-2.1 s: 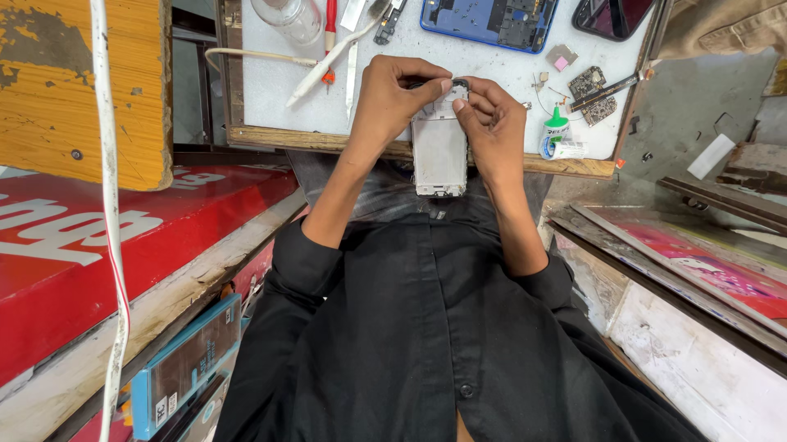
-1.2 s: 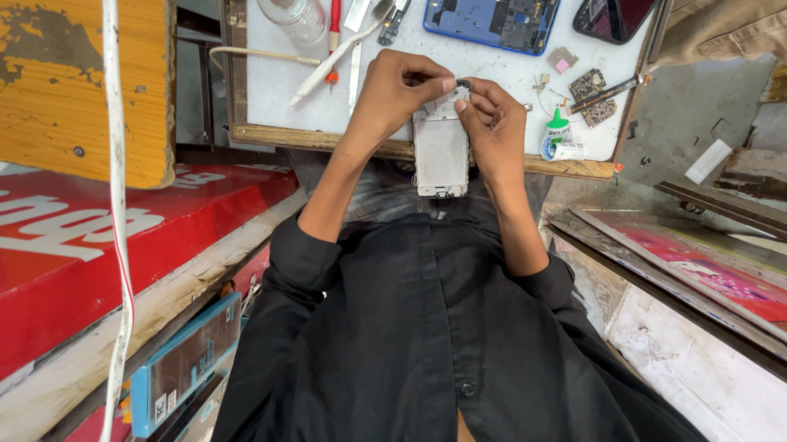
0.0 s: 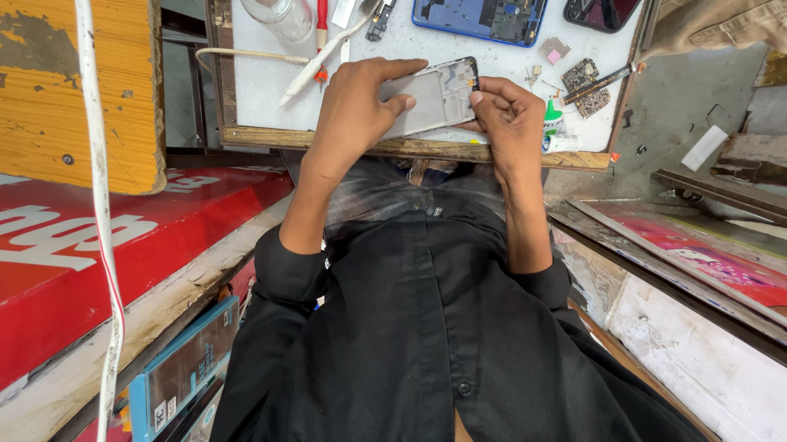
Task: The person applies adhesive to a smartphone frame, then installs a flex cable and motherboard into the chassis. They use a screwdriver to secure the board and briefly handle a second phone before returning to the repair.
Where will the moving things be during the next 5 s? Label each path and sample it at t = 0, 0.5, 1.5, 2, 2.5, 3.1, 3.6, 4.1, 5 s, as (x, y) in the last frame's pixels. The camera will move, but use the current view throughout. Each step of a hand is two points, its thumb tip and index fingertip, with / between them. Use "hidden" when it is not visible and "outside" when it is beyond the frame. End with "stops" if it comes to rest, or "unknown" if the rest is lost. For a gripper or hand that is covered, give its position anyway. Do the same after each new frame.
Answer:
silver phone frame with black rim: (421, 101) (447, 102) (426, 100) (414, 102) (420, 101) (420, 101) (420, 101) (426, 105) (436, 124)
glue tube with green nozzle: (553, 128) (553, 128) (553, 128) (544, 128) (541, 132) (467, 146) (450, 138) (407, 97) (441, 102)
left hand: (412, 100)/(420, 62) (401, 86)/(395, 50) (371, 106)/(361, 69) (366, 105)/(354, 86) (421, 146)/(425, 120) (459, 168)/(461, 145) (440, 148)/(441, 131) (415, 102)/(410, 83) (426, 106)/(450, 85)
right hand: (475, 94)/(469, 79) (519, 106)/(515, 91) (482, 109)/(481, 99) (554, 110)/(572, 105) (527, 122)/(545, 121) (472, 141)/(469, 129) (455, 146)/(463, 126) (448, 130)/(477, 71) (455, 126)/(467, 109)

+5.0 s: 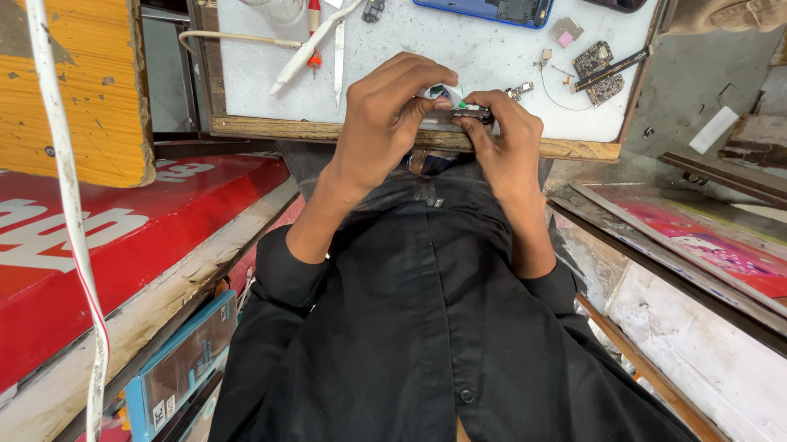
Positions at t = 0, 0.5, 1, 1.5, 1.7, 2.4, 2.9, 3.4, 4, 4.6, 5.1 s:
glue tube with green nozzle: (443, 95) (446, 99) (446, 101) (447, 102) (447, 101) (435, 99) (431, 105) (417, 99) (423, 104) (409, 93) (428, 90)
left hand: (426, 97)/(452, 75) (429, 96)/(454, 82) (432, 93)/(454, 87) (432, 94)/(453, 88) (426, 96)/(453, 89) (430, 93)/(445, 86) (408, 98)/(442, 94) (413, 92)/(425, 88) (404, 99)/(431, 92) (410, 90)/(415, 79) (424, 94)/(431, 76)
right hand: (457, 117)/(470, 99) (460, 117)/(469, 101) (462, 117)/(469, 103) (463, 118)/(469, 104) (463, 118)/(470, 104) (460, 119)/(468, 105) (458, 119)/(467, 105) (459, 118)/(468, 105) (460, 118)/(470, 103) (460, 116)/(474, 96) (461, 99)/(469, 71)

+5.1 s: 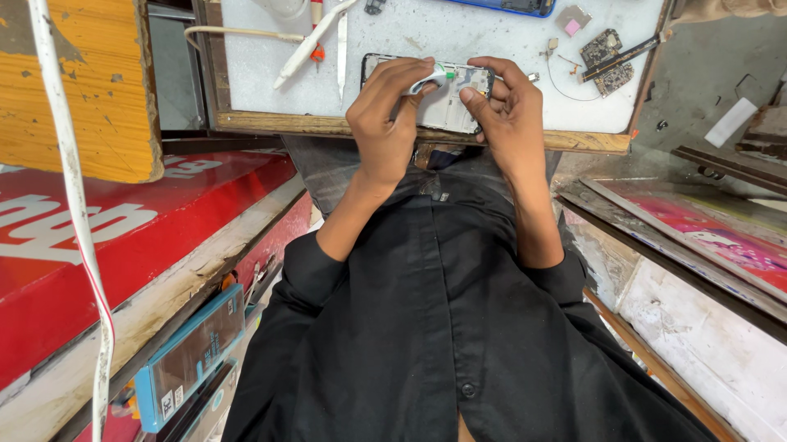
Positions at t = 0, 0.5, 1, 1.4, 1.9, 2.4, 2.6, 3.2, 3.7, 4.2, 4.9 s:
silver phone frame with black rim: (430, 98) (435, 97) (435, 99) (434, 99) (428, 96) (426, 83) (429, 83) (425, 78) (420, 74) stops
glue tube with green nozzle: (428, 81) (439, 77) (445, 74) (445, 74) (428, 75) (310, 81) (335, 70) (361, 90) (477, 107) (626, 83) (620, 90)
left hand: (424, 86)/(429, 67) (424, 95)/(438, 75) (421, 94)/(441, 73) (425, 86)/(440, 70) (402, 89)/(425, 63) (338, 89)/(300, 46) (354, 83)/(325, 44) (383, 97)/(354, 61) (488, 120)/(466, 80) (458, 95)/(461, 77) (552, 67)/(568, 51)
right hand: (462, 90)/(470, 62) (467, 104)/(465, 61) (463, 108)/(462, 65) (461, 109)/(462, 66) (464, 108)/(465, 62) (480, 93)/(486, 57) (482, 95)/(484, 70) (488, 87)/(491, 67) (551, 109)/(543, 93) (634, 69)/(651, 59) (638, 82)/(638, 79)

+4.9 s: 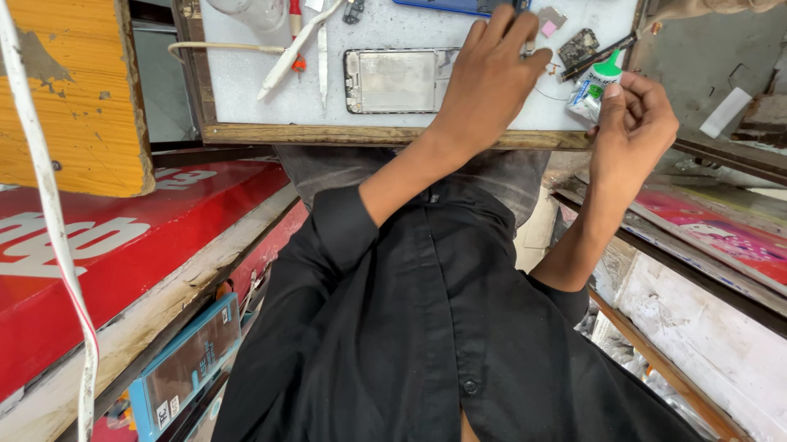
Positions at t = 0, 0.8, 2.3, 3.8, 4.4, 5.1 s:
glue tube with green nozzle: (595, 90) (530, 88) (514, 96) stops
small orange flex cable: (546, 65) (467, 95) (443, 102) (453, 139) (480, 212) (443, 149)
left hand: (528, 71)/(542, 54) (436, 106)/(448, 86) (429, 117)/(423, 102) (443, 152)/(445, 138) (458, 215)/(455, 203) (446, 170)/(430, 133)
right hand: (613, 81)/(613, 78) (537, 80)/(547, 63) (449, 112)/(439, 97) (464, 124)/(473, 124) (475, 161)/(481, 155) (468, 149)/(468, 139)

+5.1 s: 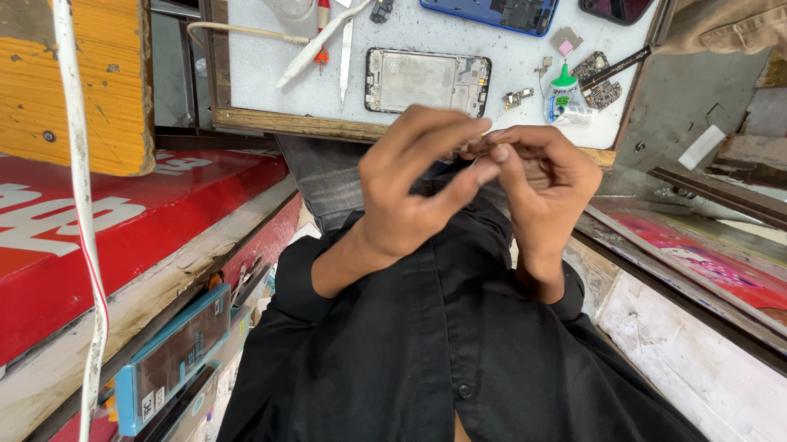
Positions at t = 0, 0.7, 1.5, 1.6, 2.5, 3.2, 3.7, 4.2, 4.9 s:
small orange flex cable: (477, 145) (490, 142) (476, 135) (473, 136) (473, 120) (482, 130) (466, 146) (452, 104) (460, 57)
left hand: (492, 161)/(481, 124) (477, 144)/(486, 129) (475, 144)/(467, 122) (474, 143)/(464, 121) (387, 118)/(382, 120) (233, 124)/(218, 119) (445, 143)/(454, 132) (448, 98)/(451, 93) (447, 55)/(446, 44)
right hand: (501, 147)/(501, 137) (491, 153)/(488, 139) (477, 146)/(476, 128) (476, 145)/(474, 130) (483, 126)/(479, 118) (493, 112)/(500, 95) (492, 135)/(483, 140) (501, 100)/(507, 85) (485, 93)/(476, 72)

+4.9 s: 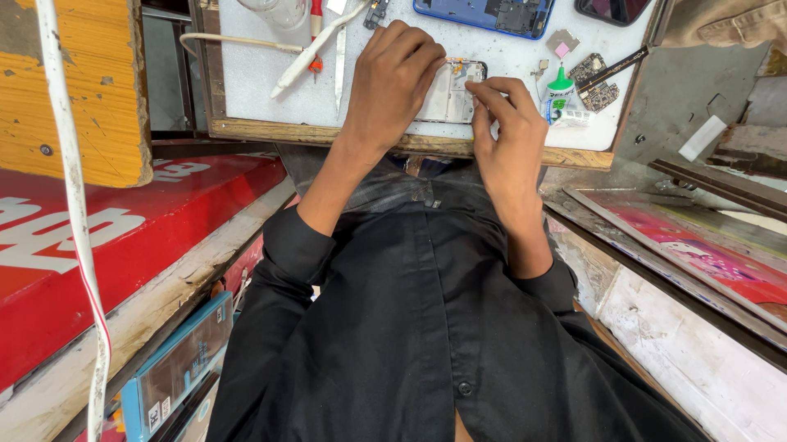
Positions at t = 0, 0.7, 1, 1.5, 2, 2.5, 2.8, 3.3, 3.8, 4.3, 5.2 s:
silver phone frame with black rim: (437, 93) (437, 93) (437, 93) (437, 93) (437, 93) (422, 95) (425, 95) (423, 95) (426, 97) (424, 106) (440, 95)
small orange flex cable: (454, 64) (454, 65) (452, 65) (452, 64) (450, 66) (448, 65) (449, 65) (441, 68) (442, 70) (445, 79) (456, 79)
left hand: (441, 62)/(439, 52) (438, 62)/(438, 52) (438, 62)/(439, 52) (436, 62)/(437, 52) (434, 64)/(434, 56) (430, 62)/(431, 55) (424, 65)/(430, 55) (425, 64)/(425, 57) (427, 66)/(426, 61) (431, 76)/(430, 69) (431, 87)/(438, 69)
right hand: (480, 101)/(470, 80) (472, 99)/(459, 76) (468, 100)/(456, 75) (469, 105)/(457, 72) (463, 71)/(496, 51) (457, 68)/(489, 54) (457, 71)/(486, 52) (463, 71)/(477, 46) (457, 95)/(476, 61) (457, 98)/(477, 82) (476, 85)/(481, 68)

